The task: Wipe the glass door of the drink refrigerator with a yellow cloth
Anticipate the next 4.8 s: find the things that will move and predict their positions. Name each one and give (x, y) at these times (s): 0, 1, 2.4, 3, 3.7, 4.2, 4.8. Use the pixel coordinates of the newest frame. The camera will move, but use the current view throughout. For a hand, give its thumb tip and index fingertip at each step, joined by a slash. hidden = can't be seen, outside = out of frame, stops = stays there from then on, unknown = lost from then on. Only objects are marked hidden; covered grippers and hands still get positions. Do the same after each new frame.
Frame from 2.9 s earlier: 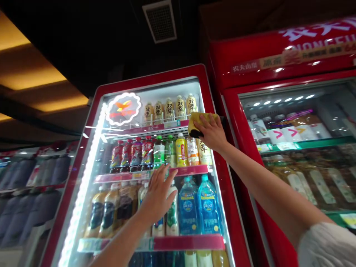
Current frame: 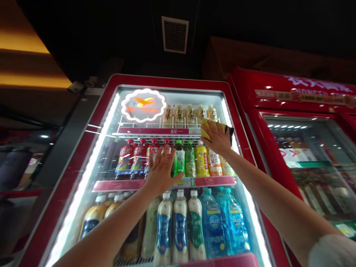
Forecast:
yellow cloth with black trim: (215, 132) (191, 137) (148, 152) (136, 146) (99, 148) (94, 148) (87, 158)
left hand: (181, 172)/(174, 149) (150, 175)/(145, 153) (116, 176)/(113, 155) (99, 185)/(98, 162) (85, 195)/(85, 170) (80, 199)/(81, 176) (68, 210)/(73, 184)
right hand: (200, 139)/(201, 127) (177, 142)/(177, 131) (137, 161)/(137, 152) (125, 149)/(123, 142) (89, 156)/(83, 147) (81, 155)/(74, 148) (70, 166)/(66, 158)

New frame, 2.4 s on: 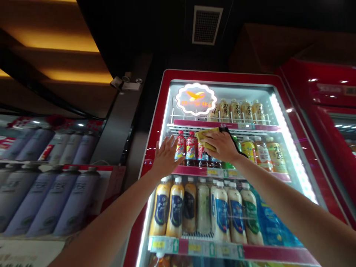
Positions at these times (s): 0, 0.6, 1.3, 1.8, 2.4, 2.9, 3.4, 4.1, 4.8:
yellow cloth with black trim: (210, 139) (198, 133) (168, 132) (164, 132) (161, 139) (165, 137) (183, 136) (214, 137) (226, 131)
left hand: (184, 156)/(178, 139) (172, 162)/(168, 144) (163, 169)/(160, 150) (160, 172)/(157, 154) (156, 179)/(154, 159) (158, 164)/(154, 148) (168, 156)/(163, 140) (187, 156)/(183, 141) (208, 153)/(204, 138)
right hand: (202, 145)/(198, 138) (189, 135)/(185, 128) (162, 138)/(155, 130) (156, 137)/(148, 131) (151, 144)/(145, 138) (154, 143)/(151, 133) (172, 140)/(170, 129) (199, 137)/(198, 125) (216, 134)/(213, 122)

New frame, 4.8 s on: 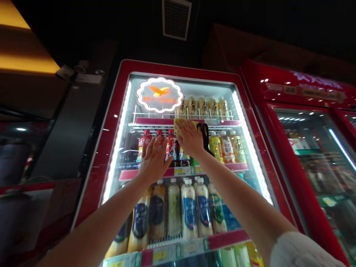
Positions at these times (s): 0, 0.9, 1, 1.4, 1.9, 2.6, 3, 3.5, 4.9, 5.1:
yellow cloth with black trim: (190, 131) (207, 133) (210, 127) (222, 142) (240, 138) (245, 139) (248, 124) (264, 146) (258, 138) (246, 136)
left hand: (170, 156)/(167, 140) (188, 151)/(185, 137) (192, 150)/(190, 136) (201, 153)/(198, 139) (213, 150)/(208, 138) (225, 153)/(222, 139) (234, 151)/(233, 138) (246, 155)/(243, 141) (231, 162)/(227, 148) (227, 160)/(221, 147)
right hand: (179, 134)/(177, 122) (196, 136)/(195, 124) (198, 132)/(197, 119) (212, 143)/(208, 131) (227, 141)/(226, 130) (232, 138)/(232, 126) (237, 127)/(235, 116) (254, 150)/(251, 138) (247, 143)/(243, 131) (236, 139)/(233, 128)

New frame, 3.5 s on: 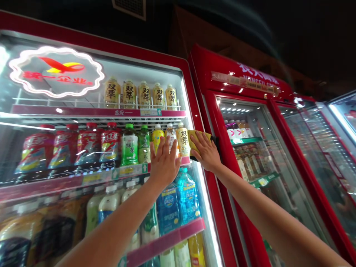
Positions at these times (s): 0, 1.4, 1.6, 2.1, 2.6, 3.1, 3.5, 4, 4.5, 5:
yellow cloth with black trim: (202, 143) (195, 135) (181, 132) (173, 135) (158, 138) (147, 139) (112, 147) (74, 154) (70, 135) (58, 129)
left hand: (178, 156)/(176, 140) (156, 166)/(154, 149) (150, 165)/(146, 148) (131, 172)/(128, 153) (97, 181)/(93, 160) (67, 187)/(66, 163) (48, 186)/(49, 161) (18, 195)/(19, 167) (2, 203)/outside outside
right hand: (191, 149)/(190, 135) (184, 141)/(182, 128) (170, 137)/(168, 124) (158, 141)/(158, 127) (141, 143)/(141, 129) (130, 143)/(130, 129) (96, 155)/(93, 140) (53, 167)/(49, 148) (33, 145)/(40, 125) (20, 133)/(27, 117)

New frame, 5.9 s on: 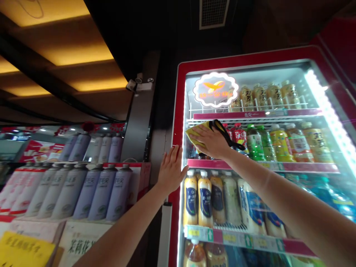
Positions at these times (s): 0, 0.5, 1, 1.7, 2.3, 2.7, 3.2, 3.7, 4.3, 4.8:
yellow cloth with black trim: (203, 135) (188, 133) (184, 126) (184, 142) (187, 147) (209, 149) (228, 135) (235, 129) (249, 125) (260, 125)
left hand: (187, 165)/(182, 148) (186, 173)/(181, 155) (184, 178)/(180, 159) (178, 179)/(172, 160) (176, 167)/(170, 149) (185, 162)/(180, 144) (199, 157)/(195, 141) (210, 153)/(205, 137) (228, 150)/(223, 134) (240, 150)/(239, 133)
right hand: (194, 142)/(187, 133) (180, 141)/(173, 133) (175, 133)/(170, 125) (174, 150)/(168, 140) (179, 155)/(173, 145) (196, 152)/(192, 141) (212, 141)/(211, 127) (223, 134)/(220, 121) (237, 131)/(233, 119) (248, 130)/(243, 117)

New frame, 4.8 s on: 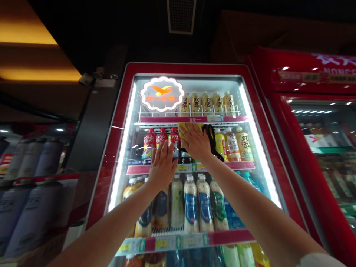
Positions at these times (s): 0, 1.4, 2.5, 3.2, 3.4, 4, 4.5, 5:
yellow cloth with black trim: (194, 135) (240, 137) (257, 130) (276, 144) (272, 132) (274, 136) (279, 154) (269, 152)
left hand: (175, 160)/(173, 143) (210, 158)/(208, 142) (229, 157)/(229, 141) (257, 160)/(257, 144) (259, 158)/(258, 141) (261, 159)/(260, 142) (262, 166)/(262, 148) (254, 169)/(252, 152)
right hand: (183, 139)/(181, 127) (225, 139)/(224, 127) (245, 133)/(244, 121) (266, 147)/(259, 135) (264, 136)/(257, 125) (266, 140)/(260, 128) (270, 161)/(263, 146) (263, 160)/(254, 147)

